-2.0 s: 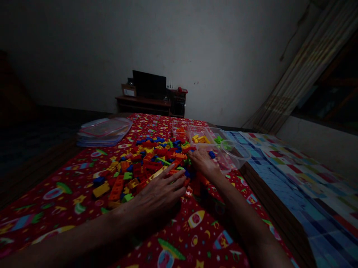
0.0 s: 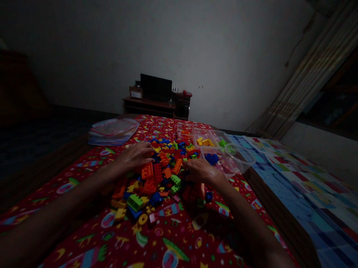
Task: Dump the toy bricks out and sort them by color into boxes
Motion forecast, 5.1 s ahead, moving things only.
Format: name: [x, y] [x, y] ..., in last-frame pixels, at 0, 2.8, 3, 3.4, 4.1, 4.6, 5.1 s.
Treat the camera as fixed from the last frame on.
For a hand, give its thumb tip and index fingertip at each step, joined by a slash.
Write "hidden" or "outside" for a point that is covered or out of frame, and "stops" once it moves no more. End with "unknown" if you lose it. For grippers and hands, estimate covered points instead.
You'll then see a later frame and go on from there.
left hand: [155, 159]/[154, 155] [130, 144]/[137, 145] [127, 143]/[138, 146] [129, 144]/[139, 149] stops
right hand: [187, 177]/[185, 171] [163, 138]/[163, 138] [158, 141]/[159, 140] [161, 143]/[161, 143] [190, 133]/[197, 145] [208, 136]/[214, 145] [188, 133]/[190, 137]

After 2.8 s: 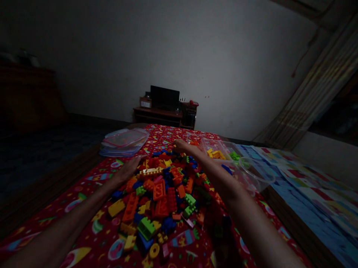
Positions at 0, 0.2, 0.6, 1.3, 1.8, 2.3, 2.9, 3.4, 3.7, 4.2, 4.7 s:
small blue toy brick: hidden hidden hidden hidden hidden hidden hidden [162, 151] [175, 156] [199, 159] [226, 168]
right hand: [174, 149]/[173, 149] [169, 153]/[170, 152] [172, 154]/[171, 155] [203, 146]/[210, 158] [222, 149]/[227, 158] [201, 146]/[202, 150] [152, 157]/[156, 156] [164, 152]/[161, 152] [177, 156]/[172, 156] [203, 164]/[193, 158] [227, 164]/[219, 160]

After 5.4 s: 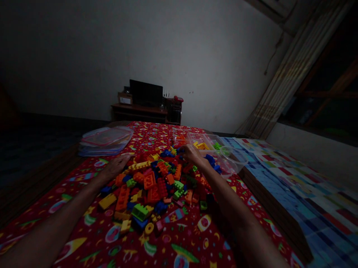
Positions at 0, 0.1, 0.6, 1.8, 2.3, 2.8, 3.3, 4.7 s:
left hand: [130, 157]/[134, 158] [130, 157]/[134, 158] [140, 152]/[145, 155] [161, 158]/[163, 151] [168, 158]/[167, 148] [176, 151]/[174, 145] [167, 160]/[168, 157] [166, 167]/[165, 165]
right hand: [182, 154]/[180, 152] [191, 150]/[189, 148] [186, 152]/[182, 151] [180, 163]/[172, 153] [182, 156]/[175, 142] [175, 157]/[170, 149] [202, 153]/[199, 152] [210, 143]/[206, 143]

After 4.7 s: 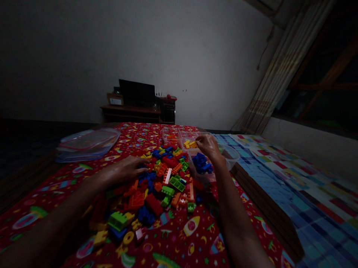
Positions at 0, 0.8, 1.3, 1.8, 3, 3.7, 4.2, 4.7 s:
clear rectangular plastic box: [204, 166] [205, 167] [206, 163] [196, 153] [157, 142] [201, 163] [206, 168] [206, 167]
left hand: [150, 169]/[151, 168] [151, 169]/[151, 168] [154, 170]/[152, 170] [152, 161]/[153, 159] [149, 148]/[149, 131] [162, 159]/[164, 141] [157, 155]/[160, 150] [157, 157]/[161, 152]
right hand: [198, 142]/[195, 142] [211, 181]/[203, 176] [219, 177]/[207, 171] [210, 168]/[203, 166] [181, 165]/[175, 176] [221, 186]/[211, 182] [224, 186]/[213, 179] [220, 181]/[211, 178]

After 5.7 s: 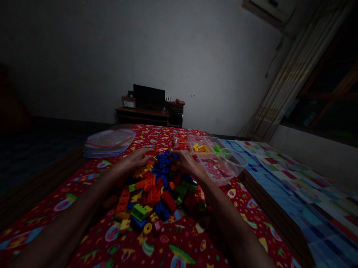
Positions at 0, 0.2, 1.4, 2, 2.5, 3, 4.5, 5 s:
bunch of blue toy bricks: hidden hidden hidden [178, 150] [235, 142] hidden hidden hidden
left hand: [152, 156]/[155, 151] [160, 158]/[162, 152] [149, 166]/[144, 158] [164, 160]/[161, 162] [162, 162]/[163, 158] [164, 161]/[164, 158] [175, 183]/[181, 177] [167, 174]/[172, 169]
right hand: [175, 161]/[169, 156] [178, 157]/[173, 150] [168, 170]/[164, 158] [179, 155]/[175, 145] [233, 144]/[233, 139] [226, 139]/[222, 134] [233, 150]/[232, 147] [188, 179]/[184, 177]

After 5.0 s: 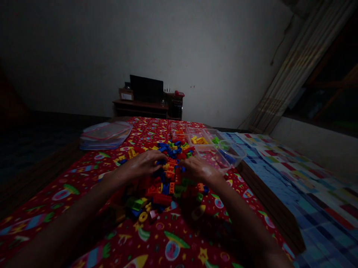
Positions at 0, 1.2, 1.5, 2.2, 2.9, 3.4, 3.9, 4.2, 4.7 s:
left hand: [162, 165]/[167, 161] [162, 155]/[163, 151] [164, 153]/[162, 145] [209, 221]/[219, 213] [190, 182]/[192, 182] [165, 149]/[164, 147] [148, 150]/[149, 151] [149, 153]/[152, 152] [157, 157]/[161, 153]
right hand: [184, 171]/[179, 168] [167, 154]/[162, 149] [161, 160]/[158, 154] unknown

